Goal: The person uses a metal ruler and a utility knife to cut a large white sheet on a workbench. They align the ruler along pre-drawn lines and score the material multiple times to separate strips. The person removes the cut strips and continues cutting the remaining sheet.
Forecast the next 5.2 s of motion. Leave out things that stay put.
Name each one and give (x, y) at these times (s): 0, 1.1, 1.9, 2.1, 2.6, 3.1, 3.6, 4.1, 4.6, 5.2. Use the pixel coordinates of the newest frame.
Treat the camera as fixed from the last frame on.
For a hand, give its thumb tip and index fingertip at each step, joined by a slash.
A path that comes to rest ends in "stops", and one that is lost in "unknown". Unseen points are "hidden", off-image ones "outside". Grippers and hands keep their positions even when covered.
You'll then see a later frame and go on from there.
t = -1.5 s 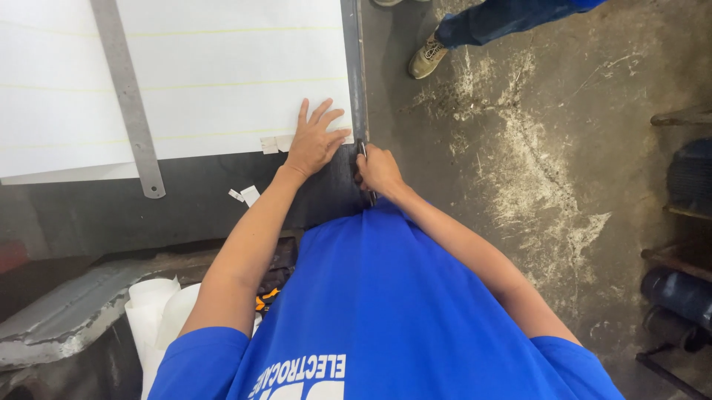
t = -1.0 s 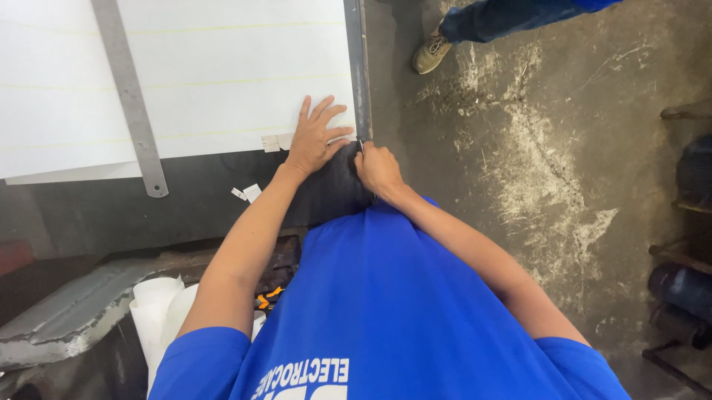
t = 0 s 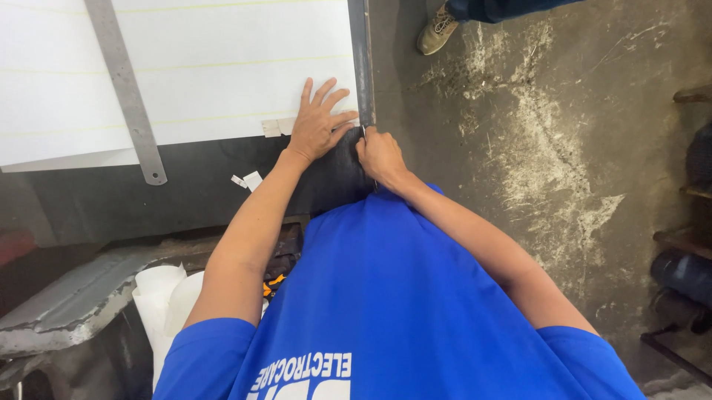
slim metal utility knife: (368, 157) (370, 158) (371, 158) (370, 157) (380, 119) stops
left hand: (355, 127)/(355, 118) (357, 127)/(354, 117) (358, 127)/(355, 117) (358, 127)/(355, 117) (357, 125)/(355, 116) (342, 122)/(350, 114) (335, 122)/(345, 113) stops
right hand: (363, 139)/(369, 145) (361, 140)/(368, 146) (360, 140)/(364, 150) (360, 141)/(364, 150) (357, 119)/(376, 113) stops

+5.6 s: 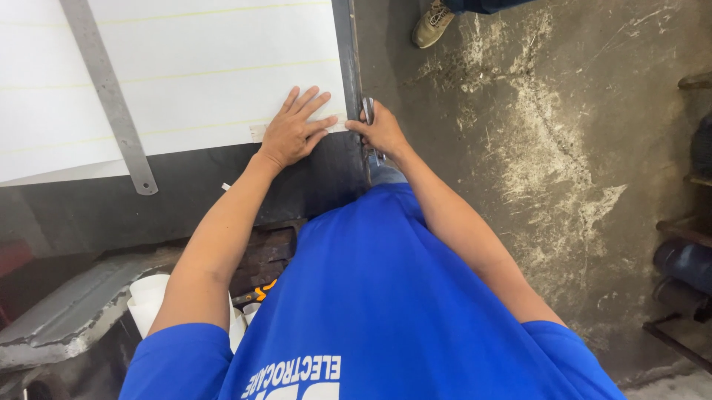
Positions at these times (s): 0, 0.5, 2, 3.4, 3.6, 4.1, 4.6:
slim metal utility knife: (372, 127) (372, 125) (346, 165) (369, 152) (370, 132) stops
left hand: (328, 132)/(337, 120) (330, 132)/(337, 119) (329, 129)/(338, 121) (329, 129)/(339, 121) (328, 130)/(339, 121) (303, 118)/(311, 104) (270, 134)/(270, 116)
right hand: (345, 124)/(361, 119) (345, 123)/(362, 119) (338, 146)/(347, 150) (361, 137)/(366, 143) (351, 125)/(365, 125) (346, 128)/(363, 126) (346, 127)/(362, 128)

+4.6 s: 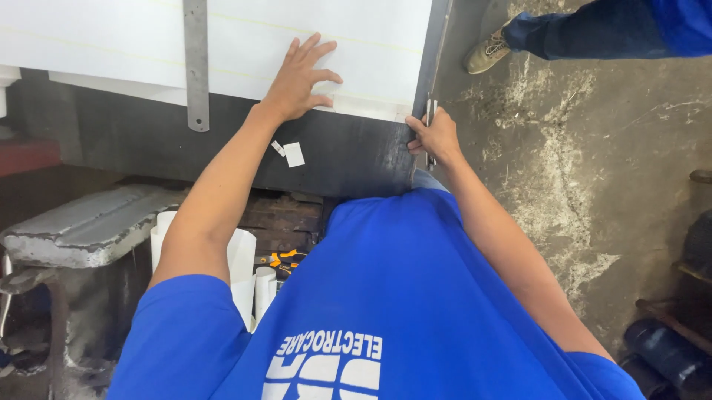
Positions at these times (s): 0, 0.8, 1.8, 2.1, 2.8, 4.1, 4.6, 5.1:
slim metal utility knife: (431, 132) (430, 131) (431, 133) (431, 132) (431, 132) (333, 144) (334, 143) (322, 155)
left hand: (331, 105)/(338, 87) (332, 104)/(336, 85) (331, 105)/(337, 85) (334, 104)/(337, 84) (328, 102)/(336, 83) (327, 98)/(352, 43) stops
right hand: (408, 118)/(424, 123) (407, 117)/(423, 122) (409, 118)/(424, 124) (408, 118)/(424, 122) (409, 118)/(423, 123) (332, 123)/(336, 136) (333, 124)/(338, 136) (318, 137)/(324, 146)

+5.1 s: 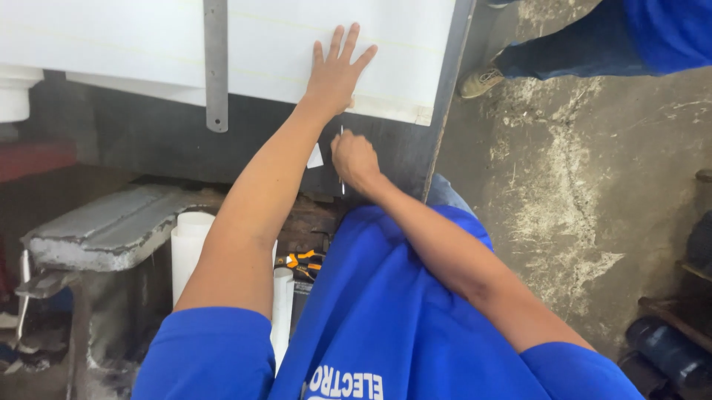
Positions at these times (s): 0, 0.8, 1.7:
slim metal utility knife: (342, 159) (333, 148) (329, 150)

